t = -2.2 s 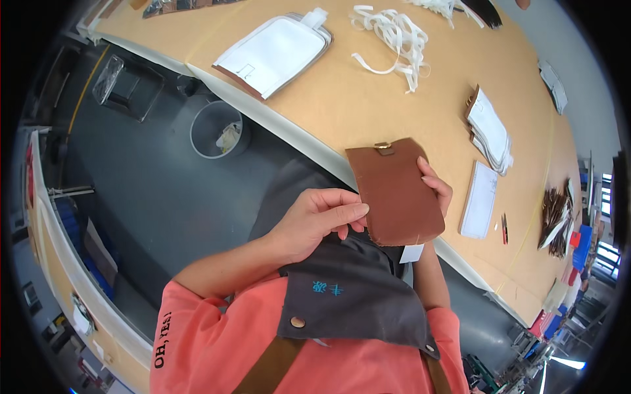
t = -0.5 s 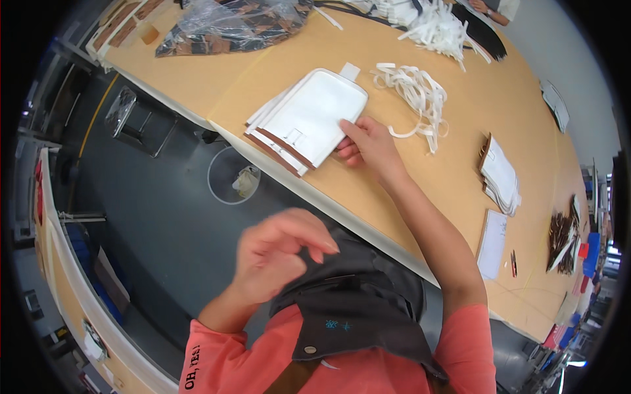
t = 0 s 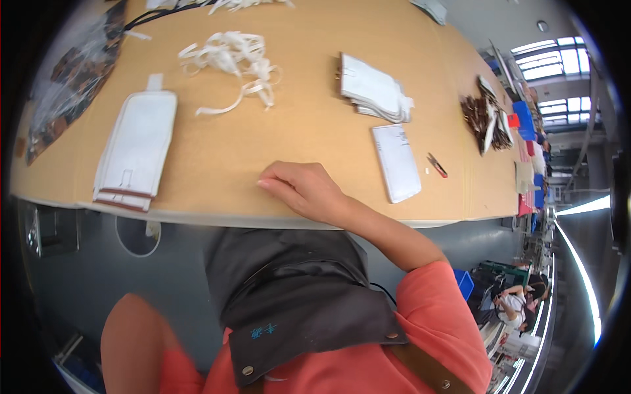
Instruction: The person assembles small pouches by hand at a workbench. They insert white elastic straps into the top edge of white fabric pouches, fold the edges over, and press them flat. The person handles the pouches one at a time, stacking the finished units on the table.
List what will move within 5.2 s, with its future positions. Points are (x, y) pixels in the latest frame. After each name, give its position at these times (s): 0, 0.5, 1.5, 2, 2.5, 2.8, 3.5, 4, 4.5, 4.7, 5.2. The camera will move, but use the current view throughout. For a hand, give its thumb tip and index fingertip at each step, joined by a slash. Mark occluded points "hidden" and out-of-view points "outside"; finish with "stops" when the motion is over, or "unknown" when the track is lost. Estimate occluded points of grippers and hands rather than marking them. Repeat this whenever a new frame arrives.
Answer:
white rectangular template board: (396, 163) (370, 163) (331, 178) (331, 178) (331, 178) (331, 178) (331, 178) (331, 178) (331, 178) (331, 178) (337, 181)
white elastic strip: (221, 109) (221, 109) (248, 82) (443, 97) (385, 110) (367, 121) (346, 158) (383, 238) (361, 238) (415, 243) (377, 141)
tangle of white elastic strips: (235, 59) (235, 59) (245, 51) (248, 59) (238, 57) (230, 70) (235, 74) stops
right hand: (263, 183)/(269, 182) (361, 191)/(382, 152) (244, 93)/(253, 90) (441, 101)/(429, 94) (379, 135)/(363, 132) (364, 153)/(347, 147) (397, 201)/(389, 198) (400, 264)/(398, 254) (363, 240)/(365, 226) (434, 213)/(427, 210) (383, 146)/(376, 144)

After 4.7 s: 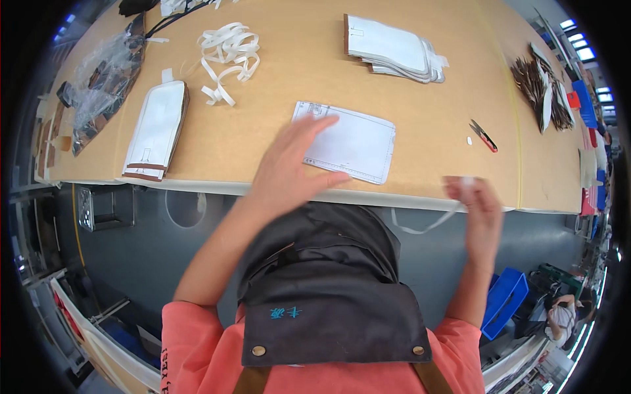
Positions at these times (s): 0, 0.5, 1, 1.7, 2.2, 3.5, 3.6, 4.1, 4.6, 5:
white rectangular template board: (344, 142) (343, 144) (335, 143) (335, 150) (338, 152) (336, 151) (336, 151) (337, 151) (328, 134) (330, 137)
white elastic strip: (439, 222) (386, 100) (346, 102) (395, 90) (392, 84) (393, 83) (393, 83) (394, 85) (392, 89) (396, 92)
left hand: (342, 174)/(333, 124) (332, 159)/(312, 111) (322, 113)/(320, 105) (306, 168)/(305, 138) (309, 172)/(307, 142) (307, 172)/(306, 141) (307, 172)/(306, 141) (306, 172)/(305, 143) (307, 158)/(288, 92) (307, 158)/(290, 91)
right hand: (468, 187)/(459, 182) (399, 103)/(391, 102) (339, 111)/(335, 106) (323, 119)/(318, 113) (319, 124)/(314, 117) (319, 124)/(311, 118) (319, 124)/(310, 117) (320, 123)/(310, 118) (318, 117)/(311, 117) (317, 117)/(310, 117)

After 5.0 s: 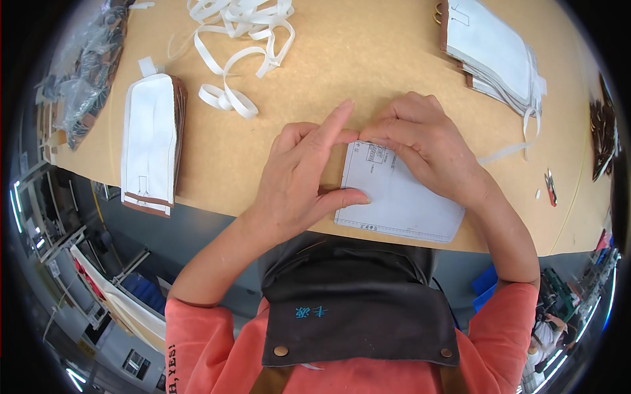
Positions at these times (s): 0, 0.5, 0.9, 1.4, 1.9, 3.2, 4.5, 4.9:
white rectangular template board: (400, 194) (403, 195) (402, 195) (403, 197) (399, 190) (380, 180) (383, 176) (391, 177)
white elastic strip: (503, 154) (506, 153) (508, 156) (505, 157) (508, 156) (458, 148) (457, 149) (461, 153)
left hand: (361, 201)/(349, 105) (357, 197)/(365, 119) (356, 194)/(367, 142) (358, 206)/(369, 142) (347, 231)/(360, 138) (327, 223)/(327, 134) (334, 218)/(330, 133) (339, 221)/(367, 125)
right hand: (383, 143)/(372, 140) (395, 147)/(379, 142) (410, 150)/(397, 143) (411, 170)/(403, 149) (440, 159)/(436, 144) (473, 155)/(476, 153) (468, 162)/(470, 160) (467, 162)/(470, 161)

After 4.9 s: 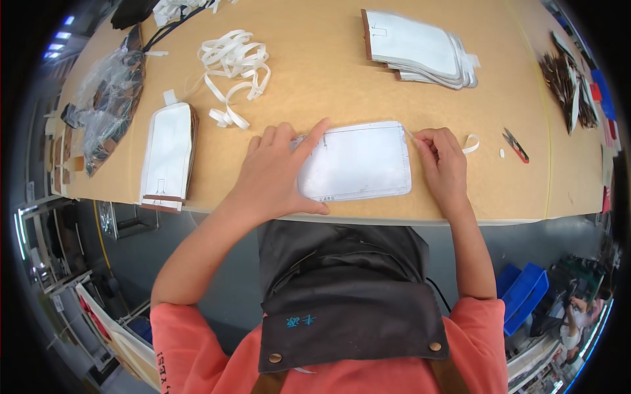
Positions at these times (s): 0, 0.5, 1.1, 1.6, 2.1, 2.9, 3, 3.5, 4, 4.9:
white rectangular template board: (353, 162) (355, 160) (357, 159) (356, 160) (362, 158) (362, 158) (362, 158) (361, 158) (364, 154) (366, 147)
white elastic strip: (406, 131) (408, 130) (406, 118) (406, 117) (406, 116) (408, 118) (409, 118) (409, 120) (408, 135) (415, 164)
left hand: (320, 209)/(325, 123) (316, 207)/(333, 123) (314, 209)/(337, 121) (313, 208)/(337, 123) (330, 208)/(336, 121) (331, 203)/(348, 121) (330, 203)/(348, 121) (331, 203)/(341, 118) (335, 196)/(336, 118) (344, 189)/(335, 116)
right hand: (420, 141)/(422, 140) (420, 138)/(422, 137) (421, 117)/(423, 114) (423, 118)/(424, 115) (422, 119)/(423, 116) (422, 117)/(422, 115) (423, 119)/(423, 116) (422, 124)/(422, 122) (415, 147)/(416, 143) (421, 175)/(424, 175)

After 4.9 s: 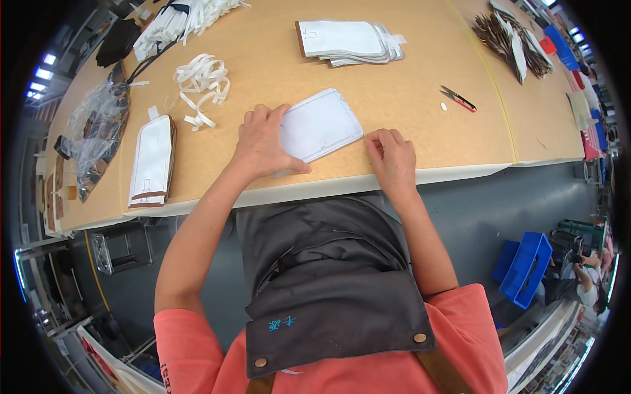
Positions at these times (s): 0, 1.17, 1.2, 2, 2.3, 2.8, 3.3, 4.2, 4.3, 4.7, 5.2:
white elastic strip: (361, 133) (354, 133) (355, 133) (351, 137) (353, 140) (307, 173) (315, 162) (303, 155) (303, 155) (306, 155) (286, 156)
left hand: (302, 168)/(285, 109) (321, 158)/(290, 105) (322, 157)/(290, 105) (337, 147)/(290, 105) (340, 146)/(302, 98) (330, 150)/(315, 81) (298, 181)/(295, 156) (276, 160)/(268, 162) (275, 160)/(267, 160) (277, 162)/(270, 151) (275, 161)/(265, 158)
right hand: (370, 142)/(372, 141) (342, 157)/(342, 145) (343, 157)/(342, 145) (335, 165)/(335, 160) (304, 219)/(300, 206) (341, 160)/(320, 100) (341, 156)/(312, 111) (338, 156)/(315, 107) (338, 156)/(316, 108) (344, 157)/(318, 105) (296, 157)/(275, 118)

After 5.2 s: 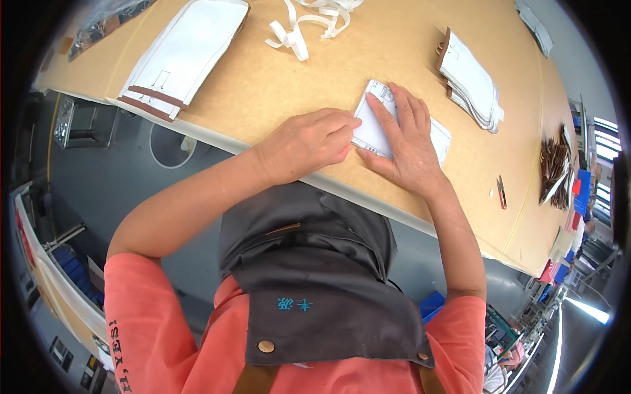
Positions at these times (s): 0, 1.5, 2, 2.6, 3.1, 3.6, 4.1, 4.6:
white rectangular template board: (399, 128) (398, 126) (398, 130) (396, 131) (397, 133) (396, 131) (416, 178) (413, 233)
white elastic strip: (358, 148) (357, 146) (361, 149) (368, 158) (368, 160) (362, 155) (413, 199) (413, 257)
left hand: (343, 145)/(340, 138) (343, 139)/(347, 127) (350, 142)/(382, 81) (346, 148)/(379, 83) (348, 155)/(387, 75) (348, 152)/(384, 79) (412, 209)/(391, 81) (435, 264)/(403, 129)
right hand: (362, 153)/(371, 100) (362, 153)/(373, 99) (362, 154)/(384, 92) (377, 168)/(405, 100) (373, 170)/(399, 103) (374, 162)/(397, 95) (406, 214)/(436, 122) (411, 277)/(409, 178)

